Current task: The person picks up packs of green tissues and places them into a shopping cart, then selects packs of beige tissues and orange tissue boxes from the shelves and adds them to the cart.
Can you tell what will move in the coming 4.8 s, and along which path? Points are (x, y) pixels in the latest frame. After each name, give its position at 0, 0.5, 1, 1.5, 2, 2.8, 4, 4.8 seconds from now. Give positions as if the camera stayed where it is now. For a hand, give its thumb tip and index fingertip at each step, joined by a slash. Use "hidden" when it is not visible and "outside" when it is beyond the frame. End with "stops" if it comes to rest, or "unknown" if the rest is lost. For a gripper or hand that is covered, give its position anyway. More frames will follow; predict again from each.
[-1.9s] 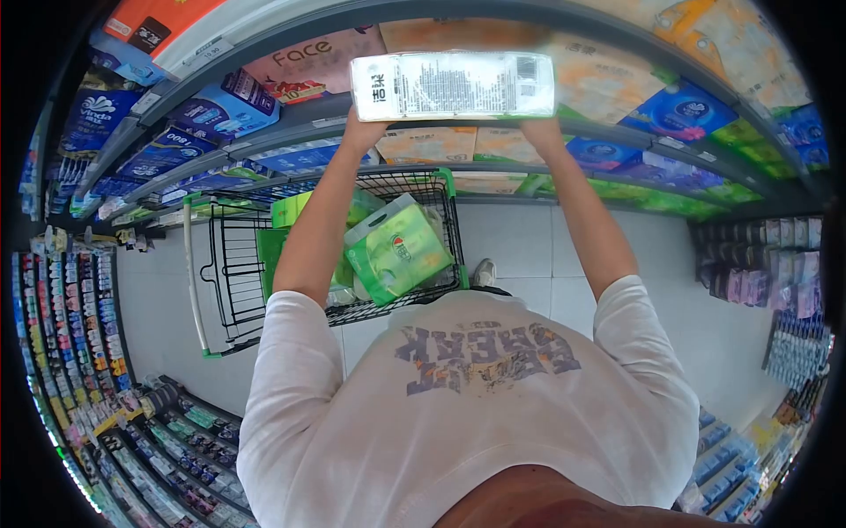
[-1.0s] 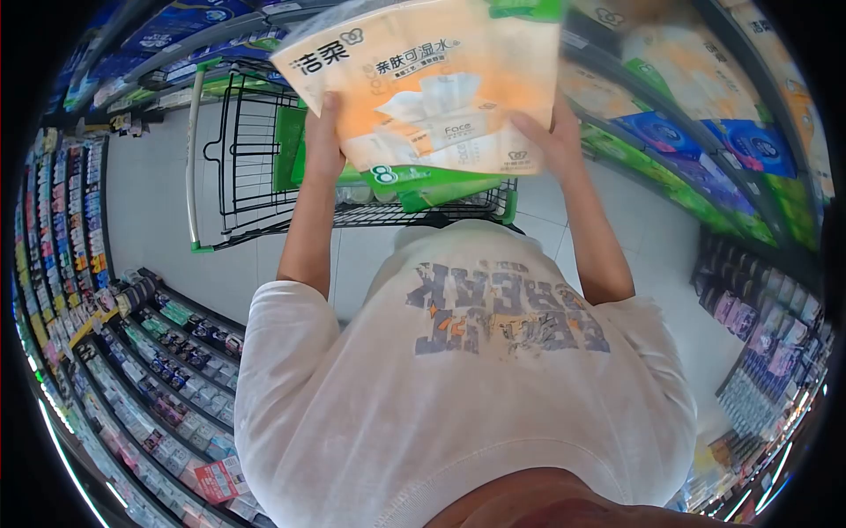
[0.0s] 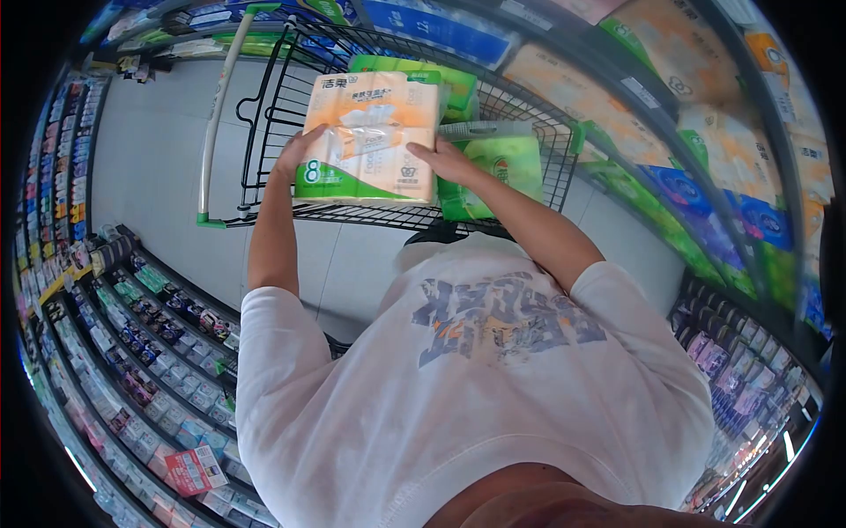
beige tissue 8-pack with green trim: (727, 154) (727, 154) (727, 154) (727, 154) (732, 154) (735, 173) (594, 154) (491, 171)
left hand: (325, 129)/(329, 134) (357, 154)/(350, 141) (394, 137)/(382, 126) (669, 139)/(678, 118) (738, 151)/(734, 116) (718, 171)/(726, 146) (560, 118)/(542, 91) (462, 140)/(445, 147)
right hand: (410, 148)/(418, 139) (417, 204)/(423, 182) (551, 208)/(548, 207) (673, 216)/(673, 211) (755, 197)/(763, 198) (743, 210)/(749, 205) (646, 203)/(647, 176) (537, 176)/(540, 169)

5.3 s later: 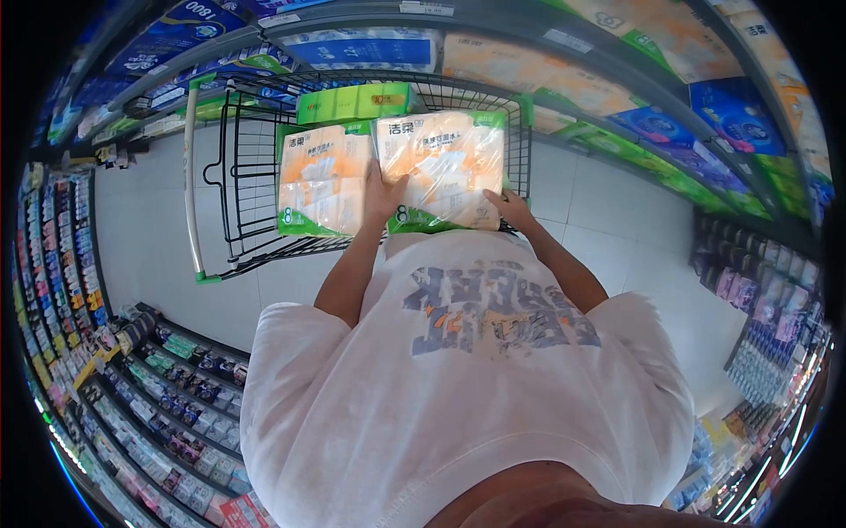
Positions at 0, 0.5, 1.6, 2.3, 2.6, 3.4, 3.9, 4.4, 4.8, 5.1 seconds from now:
beige tissue 8-pack with green trim: (442, 172) (442, 166) (446, 166) (444, 179) (447, 194) (437, 194) stops
left hand: (406, 178)/(372, 162) (403, 179)/(391, 160) (403, 177)/(394, 160) (405, 189)/(389, 174) (425, 220)/(408, 199) (548, 270)/(541, 258) (539, 253)/(530, 249) (600, 176)/(594, 172) (761, 166)/(764, 155) unknown
right hand: (487, 194)/(495, 192) (488, 195)/(499, 195) (501, 200)/(505, 202) (496, 231)/(506, 226) (507, 257)/(512, 242) (604, 343)/(599, 345) (622, 281)/(618, 280) (633, 268)/(629, 276) (753, 196)/(758, 196) unknown

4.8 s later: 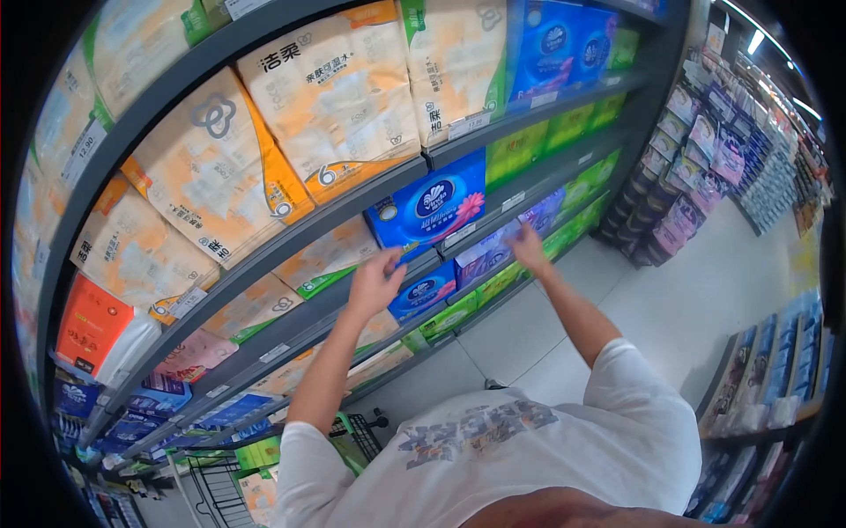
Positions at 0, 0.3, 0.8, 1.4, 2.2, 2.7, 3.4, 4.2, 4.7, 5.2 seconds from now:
beige tissue 6-pack with green trim: (456, 66) (456, 66) (459, 54) (463, 58) (502, 103) (445, 171) (378, 477) (332, 484) (309, 487) (271, 504)
left hand: (403, 271)/(399, 253) (475, 121)/(455, 92) (453, 97)/(414, 62) (450, 91)/(423, 62) (465, 145)/(454, 127) (453, 250)/(426, 236) (367, 511)/(355, 503) (310, 515)/(309, 509) (290, 515)/(298, 510) outside/(267, 522)
right hand: (505, 243)/(517, 226) (494, 88)/(510, 58) (496, 81)/(511, 50) (501, 72)/(514, 49) (537, 110)/(540, 95) (521, 202)/(509, 175) (392, 465)/(382, 433) (325, 468)/(328, 454) (285, 471)/(299, 463) (246, 496)/(262, 486)

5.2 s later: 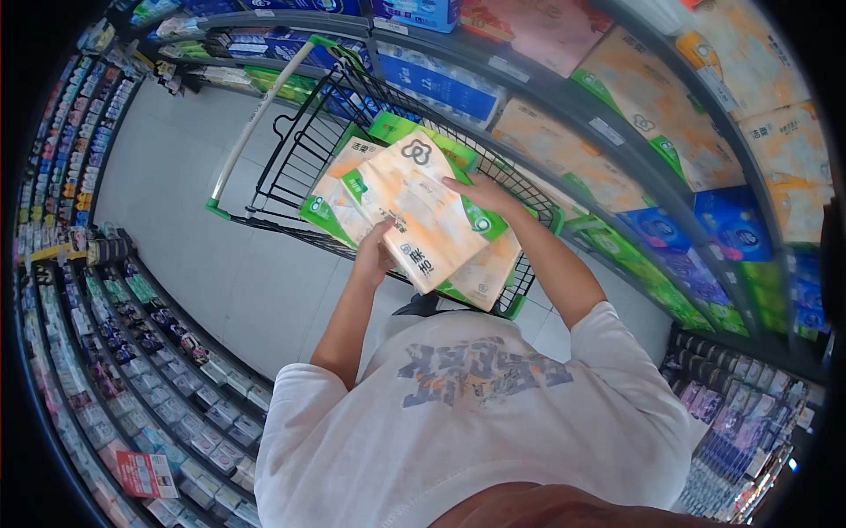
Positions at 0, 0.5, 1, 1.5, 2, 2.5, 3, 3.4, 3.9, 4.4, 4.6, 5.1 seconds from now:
beige tissue 6-pack with green trim: (423, 209) (377, 144) (394, 141) stops
beige tissue 6-pack with orange trim: (802, 216) (802, 216) (802, 216) (802, 216) (802, 216) (802, 216) (802, 216) (802, 216) (809, 219) (807, 209) (808, 215) (813, 239)
left hand: (393, 222)/(399, 224) (353, 157)/(366, 167) (421, 227)/(424, 230) (471, 216)/(471, 215) (557, 266)/(556, 264) (570, 281)/(568, 278) (542, 295)/(542, 292) (627, 247)/(626, 246) (802, 248)/(813, 224) unknown
right hand: (445, 182)/(453, 187) (412, 129)/(430, 112) (459, 244)/(461, 234) (571, 281)/(566, 279) (607, 309)/(602, 305) (622, 300)/(617, 297) (616, 315)/(611, 310) (696, 281)/(693, 276) (813, 257)/(820, 257) (816, 234)/(816, 224) (813, 241)/(817, 232) (802, 262)/(811, 255)

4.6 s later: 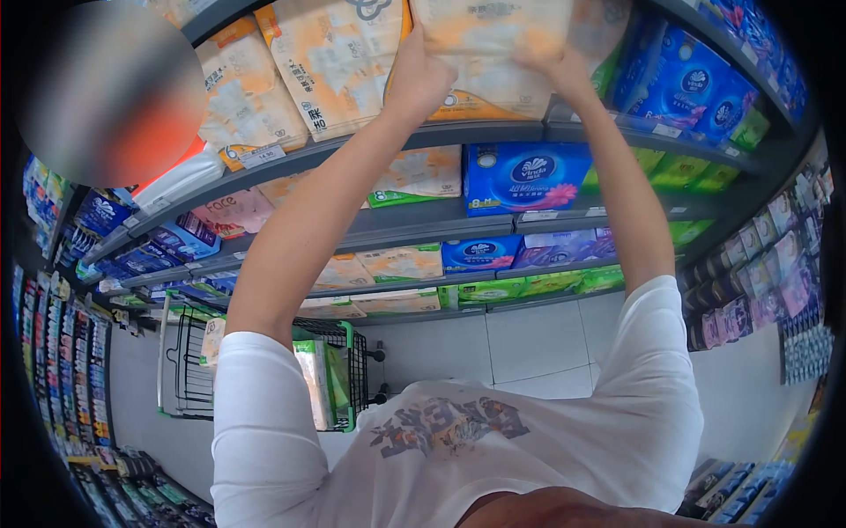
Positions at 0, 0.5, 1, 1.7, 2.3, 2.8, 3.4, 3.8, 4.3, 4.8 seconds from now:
beige tissue 6-pack with orange trim: (489, 53) (516, 58) (519, 97) (327, 348) (264, 402) (240, 391) stops
left hand: (459, 70)/(430, 27) (453, 105)/(438, 71) (360, 161)/(347, 121) (263, 377)/(272, 369) (219, 426)/(236, 420) (226, 424)/(235, 427) (244, 401)/(249, 404) (266, 335)/(266, 324) (280, 162)/(267, 128) (300, 86)/(291, 61)
right hand: (516, 60)/(533, 41) (535, 101)/(543, 73) (502, 134)/(518, 109) (302, 354)/(312, 338) (220, 395)/(234, 385) (250, 407)/(250, 389) (302, 377)/(305, 371) (337, 319)/(340, 311) (384, 136)/(394, 119) (378, 70)/(403, 32)

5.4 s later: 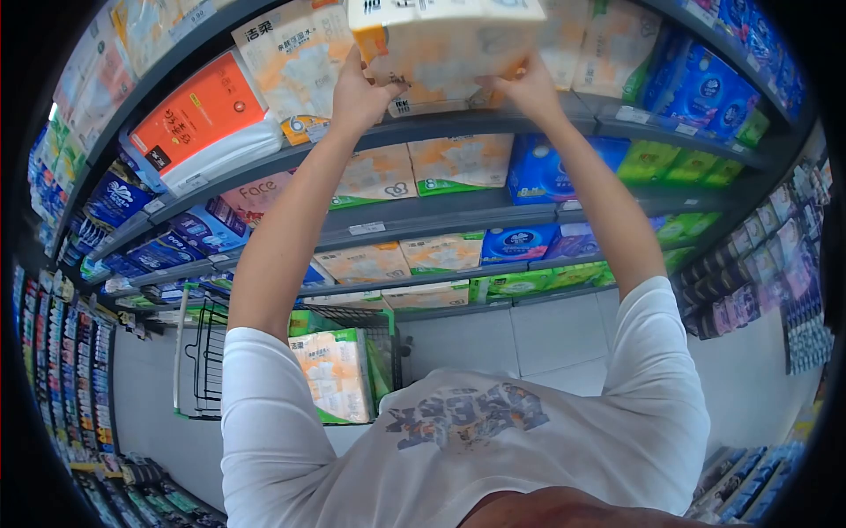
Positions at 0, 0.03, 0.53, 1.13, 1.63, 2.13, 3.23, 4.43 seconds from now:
beige tissue 6-pack with orange trim: (447, 46) (448, 44) (435, 64) (342, 245) (320, 361) (333, 390) (321, 394) (318, 391)
left hand: (405, 86)/(376, 50) (408, 89)/(383, 51) (366, 95)/(349, 66) (224, 284)/(211, 222) (286, 379)/(289, 369) (309, 417)/(323, 410) (306, 417)/(321, 419) (302, 414)/(313, 414)
right hand: (482, 81)/(504, 41) (482, 85)/(501, 44) (494, 70)/(515, 34) (369, 196)/(374, 169) (315, 349)/(324, 333) (310, 372)/(324, 363) (338, 373)/(343, 351) (345, 380)/(348, 344)

